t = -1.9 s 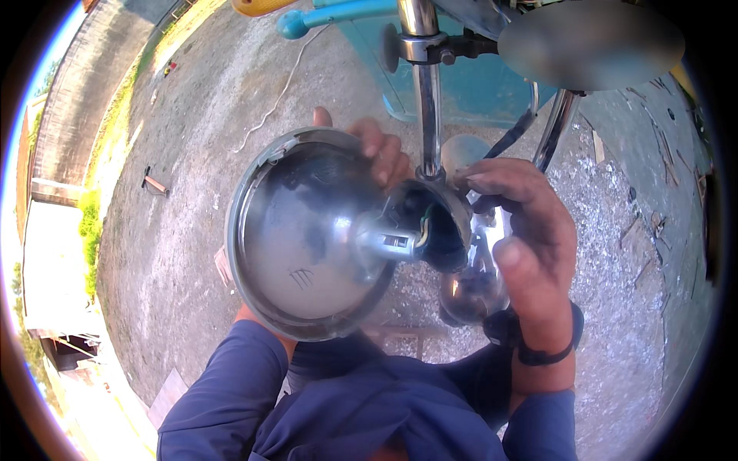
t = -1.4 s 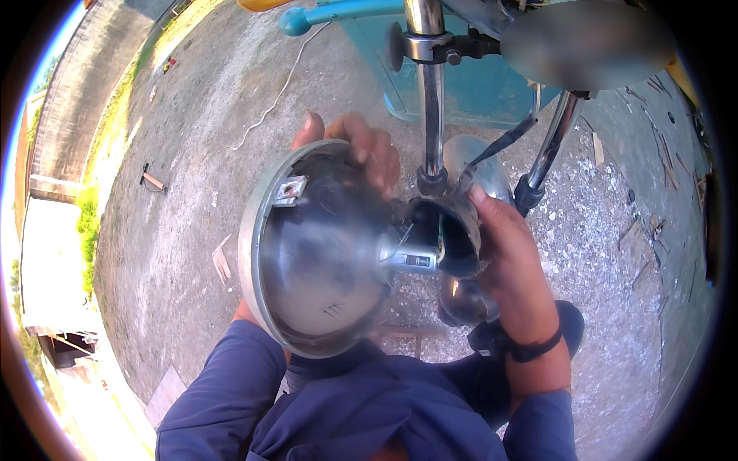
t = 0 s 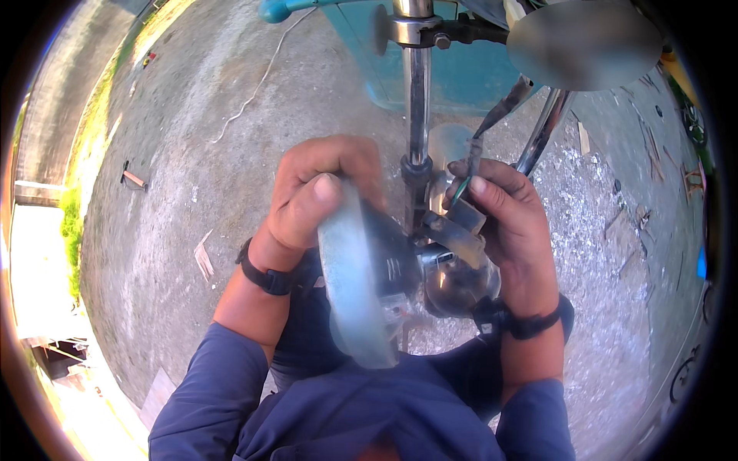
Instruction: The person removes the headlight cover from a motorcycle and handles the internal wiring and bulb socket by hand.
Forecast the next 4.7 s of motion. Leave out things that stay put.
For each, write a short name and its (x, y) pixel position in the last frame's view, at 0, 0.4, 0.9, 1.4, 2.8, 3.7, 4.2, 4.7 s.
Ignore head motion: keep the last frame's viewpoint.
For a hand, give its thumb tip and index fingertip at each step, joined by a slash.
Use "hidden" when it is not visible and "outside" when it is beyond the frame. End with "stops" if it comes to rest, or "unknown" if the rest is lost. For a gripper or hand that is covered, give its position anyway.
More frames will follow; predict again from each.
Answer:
round chrome headlight unit: (363, 271) (362, 269) (356, 264) (350, 262) (331, 247) stops
black rubber boot with wired bulb socket: (455, 230) (457, 236) (456, 229) (455, 226) (453, 215) stops
left hand: (327, 184)/(367, 199) (325, 154)/(366, 186) (322, 128)/(367, 173) (315, 119)/(362, 167) (332, 107)/(367, 158) (338, 108)/(371, 160) (331, 108)/(366, 155) (339, 108)/(370, 160)
right hand: (476, 181)/(454, 170) (476, 180)/(456, 167) (466, 177)/(453, 165) (460, 182)/(450, 165) (477, 175)/(462, 154) stops

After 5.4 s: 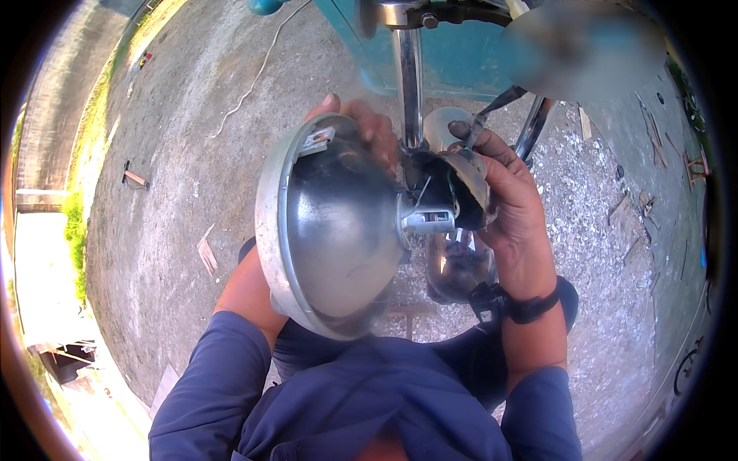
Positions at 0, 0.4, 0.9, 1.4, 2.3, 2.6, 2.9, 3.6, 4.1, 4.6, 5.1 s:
round chrome headlight unit: (331, 226) (331, 227) (334, 228) (337, 227) (339, 225) (339, 224) (338, 225) (340, 225) (343, 225) (349, 225) (352, 225)

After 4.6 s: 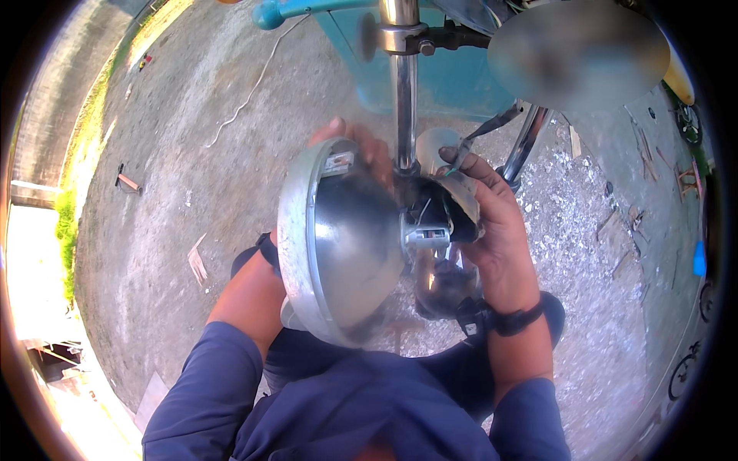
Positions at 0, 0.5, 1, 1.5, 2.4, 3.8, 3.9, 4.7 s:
round chrome headlight unit: (341, 242) (344, 242) (347, 242) (343, 243) (347, 242) (350, 243) (350, 243) (403, 207)
black rubber boot with wired bulb socket: (446, 207) (448, 207) (451, 207) (445, 208) (447, 207) (449, 210) (449, 210) (475, 152)
left hand: (335, 114)/(364, 162) (334, 114)/(364, 162) (337, 115)/(363, 162) (336, 116)/(365, 164) (337, 121)/(364, 158) (338, 119)/(369, 165) (339, 119)/(370, 165) (349, 127)/(382, 128)
right hand: (461, 173)/(444, 153) (462, 174)/(443, 150) (460, 175)/(443, 154) (457, 174)/(441, 151) (459, 173)/(444, 150) (461, 173)/(446, 154) (461, 173)/(447, 154) (490, 169)/(490, 139)

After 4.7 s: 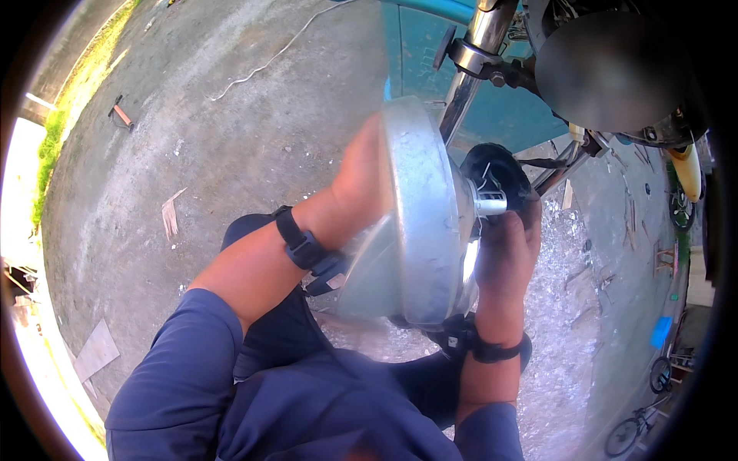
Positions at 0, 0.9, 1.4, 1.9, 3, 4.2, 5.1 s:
round chrome headlight unit: (421, 214) (410, 225) (413, 220) (416, 223) (410, 245) (417, 258) (422, 258)
black rubber boot with wired bulb socket: (498, 182) (488, 206) (487, 199) (489, 202) (469, 206) (468, 204) (479, 202)
left hand: (391, 122)/(424, 133) (387, 112)/(410, 125) (377, 103)/(412, 121) (380, 100)/(415, 126) (383, 129)/(392, 161) (407, 207)/(408, 194) (400, 186)/(398, 181)
right hand: (509, 202)/(513, 174) (536, 207)/(491, 170) (509, 219)/(511, 174) (506, 231)/(517, 177) (494, 210)/(480, 173) (491, 206)/(485, 170) (508, 190)/(495, 169)

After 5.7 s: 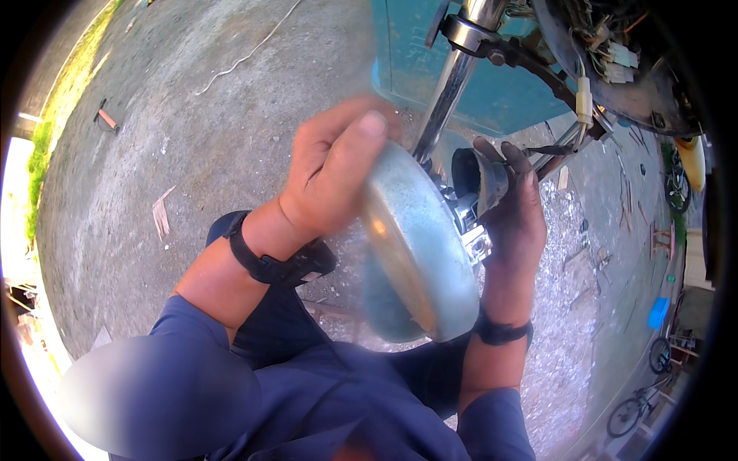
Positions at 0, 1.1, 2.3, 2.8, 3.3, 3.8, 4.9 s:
round chrome headlight unit: (420, 242) (393, 243) (429, 247) (442, 240) (452, 255) stops
black rubber boot with wired bulb socket: (480, 180) (479, 212) (480, 198) (480, 188) (486, 196) stops
left hand: (372, 116)/(389, 144) (351, 105)/(384, 146) (389, 140)/(398, 162) (403, 132)/(405, 146) (422, 180)/(417, 181) (417, 190)/(412, 177) (429, 218)/(425, 192)
right hand: (532, 170)/(505, 142) (518, 206)/(499, 173) (521, 173)/(476, 157) (519, 174)/(482, 158) (521, 181)/(492, 166) (520, 187)/(481, 159) (514, 180)/(473, 168)

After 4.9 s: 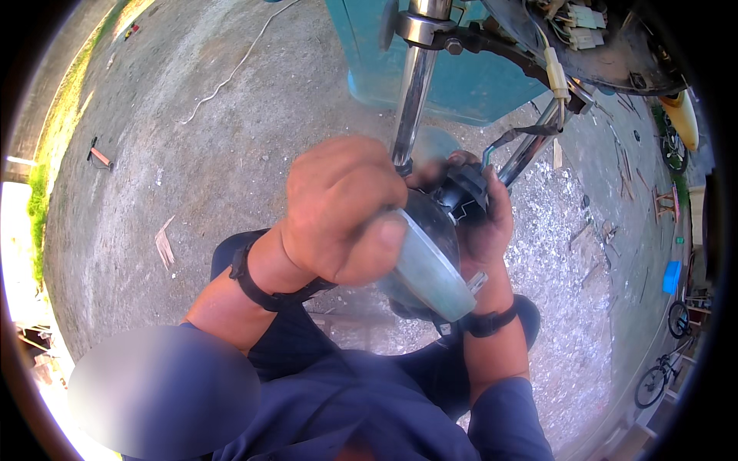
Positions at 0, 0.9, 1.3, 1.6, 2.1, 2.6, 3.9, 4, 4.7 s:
round chrome headlight unit: (427, 256) (420, 251) (418, 249) (408, 246) (384, 246) (353, 224) (355, 211) (357, 212) (390, 217)
black rubber boot with wired bulb socket: (464, 192) (450, 184) (452, 185) (451, 171) (457, 182) (449, 173) (452, 188) (453, 189) (471, 188)
left hand: (402, 224)/(396, 197) (405, 224)/(394, 193) (392, 220)/(387, 192) (350, 176)/(364, 176) (311, 144)/(342, 161) (305, 97)/(338, 130) (335, 97)/(410, 132) (331, 94)/(410, 128) (334, 104)/(400, 135)
right hand: (495, 169)/(452, 163) (486, 160)/(440, 154) (499, 174)/(443, 143) (481, 207)/(435, 145) (451, 235)/(421, 168) (439, 238)/(416, 176) (424, 246)/(418, 173) (424, 247)/(420, 174) (450, 214)/(431, 164)

